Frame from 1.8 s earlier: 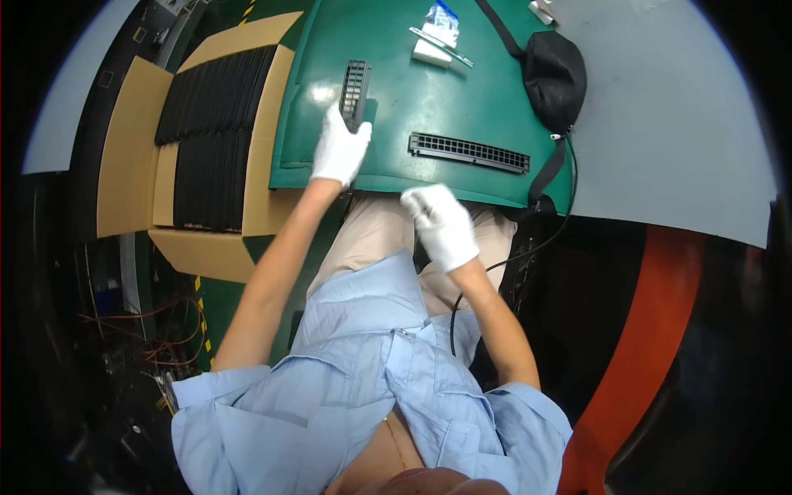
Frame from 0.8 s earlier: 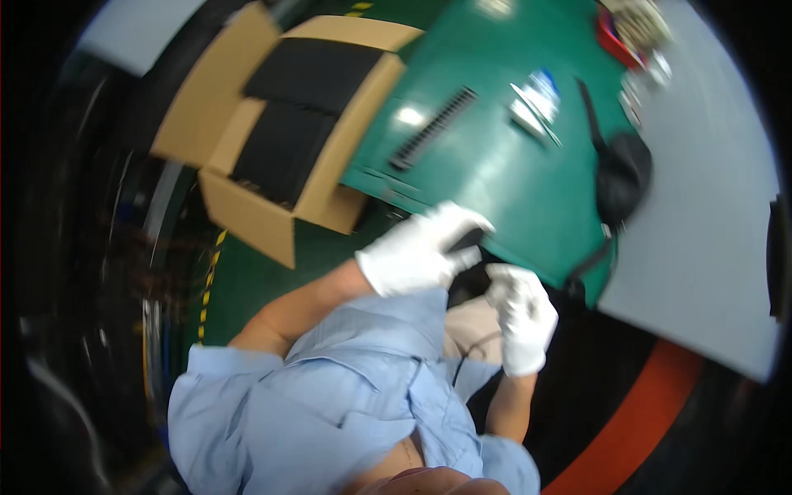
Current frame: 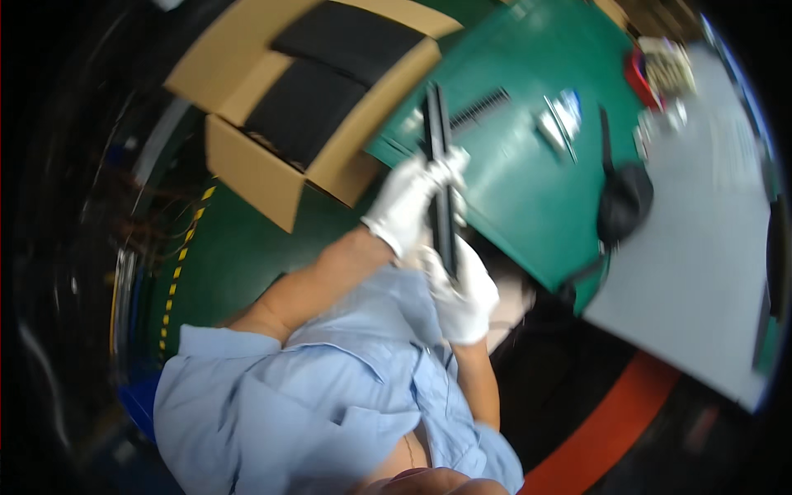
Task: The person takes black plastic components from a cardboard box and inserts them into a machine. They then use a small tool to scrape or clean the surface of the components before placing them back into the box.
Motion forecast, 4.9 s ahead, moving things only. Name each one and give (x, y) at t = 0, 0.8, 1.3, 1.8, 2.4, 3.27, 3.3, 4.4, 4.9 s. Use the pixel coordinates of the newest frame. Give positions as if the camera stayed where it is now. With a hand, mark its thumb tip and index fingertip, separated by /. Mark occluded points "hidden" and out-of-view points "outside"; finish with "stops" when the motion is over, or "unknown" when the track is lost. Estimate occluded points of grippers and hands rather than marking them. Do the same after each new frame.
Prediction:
black plastic grille strip: (441, 179) (450, 203) (456, 222) (452, 215) (447, 243) (444, 284) (444, 283) (466, 276) (462, 272)
yellow-handled scraper tool: hidden (431, 310) (439, 261) (424, 288) (439, 279) (505, 251) (505, 250) (467, 270) (448, 303)
left hand: (456, 157)/(462, 160) (468, 179)/(467, 197) (474, 199)/(477, 221) (471, 193)/(470, 214) (442, 203)/(446, 247) (436, 259)/(448, 256) (436, 258)/(449, 257) (466, 213)/(454, 276) (455, 206)/(442, 275)
right hand: (424, 253)/(448, 233) (439, 291)/(403, 292) (443, 273)/(453, 266) (431, 295)/(439, 293) (445, 287)/(453, 289) (508, 257)/(517, 264) (508, 256)/(518, 263) (476, 285)/(480, 277) (465, 314)/(468, 301)

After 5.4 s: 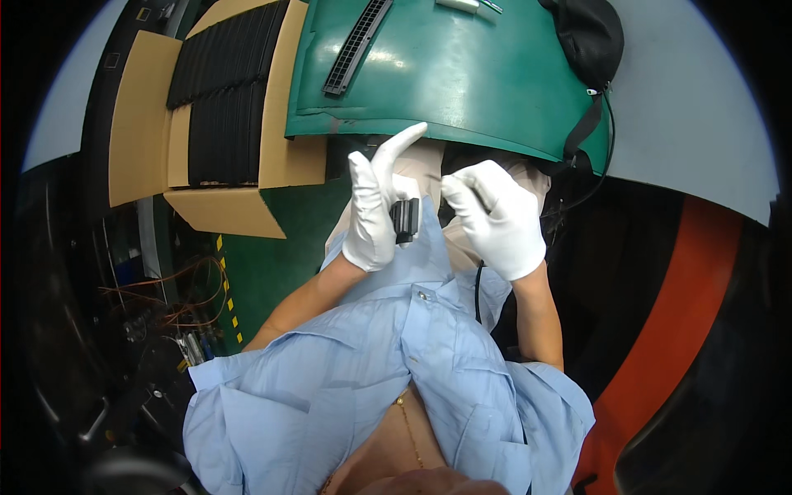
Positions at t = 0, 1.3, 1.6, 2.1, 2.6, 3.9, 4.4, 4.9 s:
black plastic grille strip: (405, 219) (370, 140) (366, 140) (392, 190) (397, 217) (411, 211) (416, 222) (377, 199)
yellow-handled scraper tool: (439, 181) (387, 209) (387, 255) (410, 196) (437, 153) (428, 217) (436, 208) (432, 220)
left hand: (338, 157)/(418, 132) (372, 84)/(384, 122) (366, 82)/(382, 124) (371, 141)/(398, 189) (372, 176)/(389, 239) (394, 155)/(413, 213) (391, 161)/(417, 226) (427, 221)/(431, 132)
right hand: (441, 189)/(454, 189) (411, 216)/(404, 205) (401, 256)/(402, 253) (428, 206)/(425, 193) (444, 160)/(452, 156) (449, 227)/(443, 215) (459, 215)/(455, 209) (406, 224)/(427, 212)

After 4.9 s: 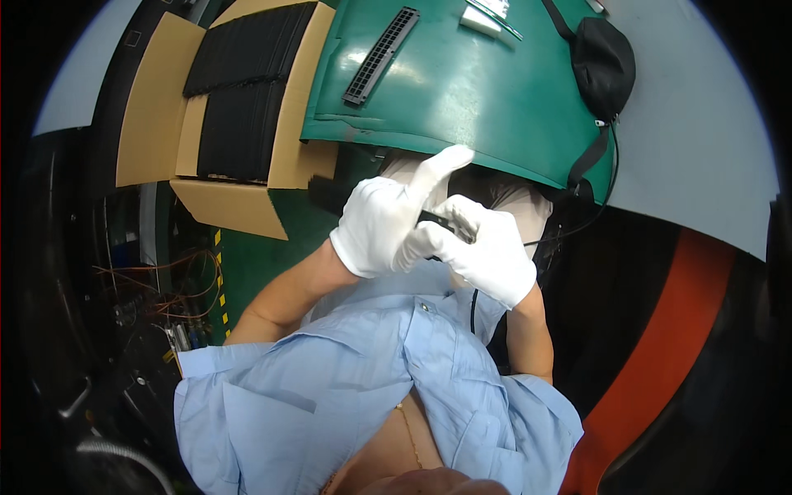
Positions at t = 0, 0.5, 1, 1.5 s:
black plastic grille strip: (394, 210) (386, 146) (348, 144) (378, 155)
yellow-handled scraper tool: (443, 235) (437, 248) (489, 162) (519, 109)
left hand: (445, 236)/(450, 152) (343, 111)/(331, 97) (321, 107)/(359, 97) (367, 122)/(395, 124)
right hand: (417, 237)/(437, 228) (412, 212)/(425, 190) (425, 132)/(454, 96) (470, 116)/(478, 90)

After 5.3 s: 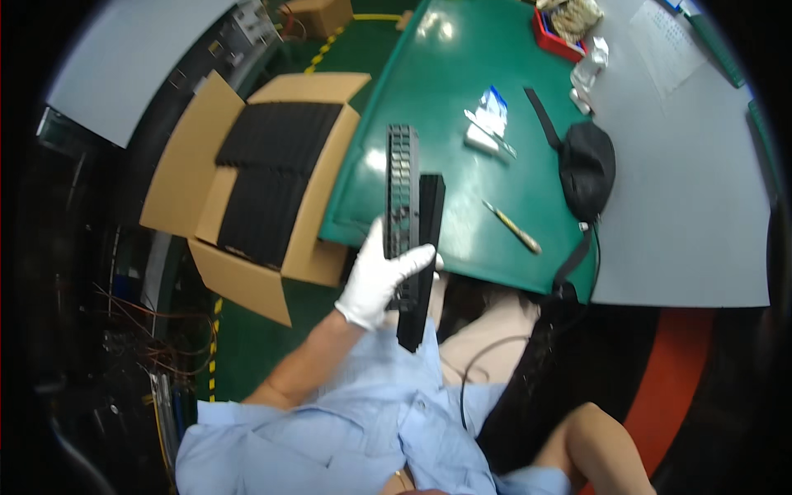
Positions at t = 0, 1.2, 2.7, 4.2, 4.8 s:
black plastic grille strip: (401, 210) (454, 273) (441, 296) hidden hidden
black plastic grille strip: (423, 254) (471, 284) (447, 306) hidden hidden
left hand: (431, 252)/(418, 225) (443, 301)/(437, 261) (440, 296)/(444, 286) (238, 183)/(232, 183) (317, 155)/(305, 143)

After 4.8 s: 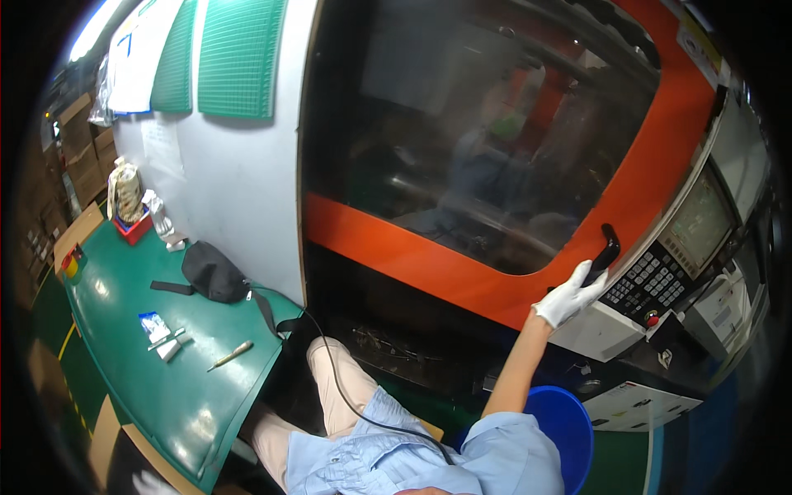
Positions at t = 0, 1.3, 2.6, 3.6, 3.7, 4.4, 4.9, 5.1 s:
orange sliding machine door with window: (495, 155) (351, 80) (293, 86) (325, 148) (323, 147) (263, 113) (226, 156) (211, 163)
black plastic grille strip: hidden hidden (479, 92) hidden hidden (480, 93) (506, 111) (499, 106)
thin black plastic sprue: hidden hidden hidden (603, 249) (594, 231) hidden hidden hidden
left hand: (147, 468)/(137, 471) (386, 197)/(376, 206) (353, 208)/(351, 222) (371, 186)/(363, 211) (369, 186)/(360, 210) (344, 217)/(338, 225) (357, 210)/(350, 215) (357, 211)/(350, 216)
right hand: (592, 262)/(608, 265) (505, 119)/(500, 124) (508, 72)/(503, 72) (593, 262)/(585, 255) (589, 247)/(579, 237) (487, 59)/(495, 64) (499, 67)/(502, 73) (489, 67)/(494, 69)

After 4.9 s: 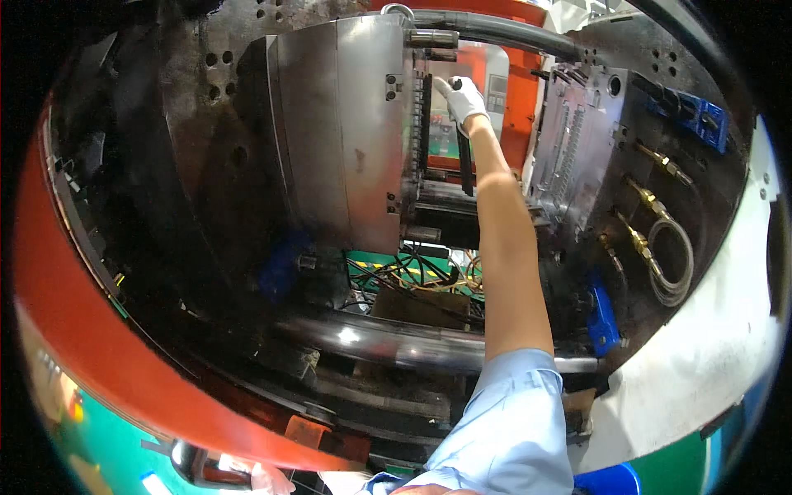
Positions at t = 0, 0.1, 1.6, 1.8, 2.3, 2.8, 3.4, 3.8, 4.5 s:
orange sliding machine door with window: (118, 371) (108, 386) (475, 264) (461, 275) (458, 276) (414, 270) stops
black plastic grille strip: (464, 142) (451, 137) hidden outside outside outside outside outside outside
black plastic grille strip: (426, 124) (420, 125) hidden hidden hidden hidden outside stops
green utility knife: outside outside outside outside outside outside outside (171, 493) (170, 476)
left hand: (254, 440)/(248, 449) (257, 438)/(250, 447) outside/(595, 484) (616, 492)/(611, 485) outside/(585, 483) outside outside outside outside

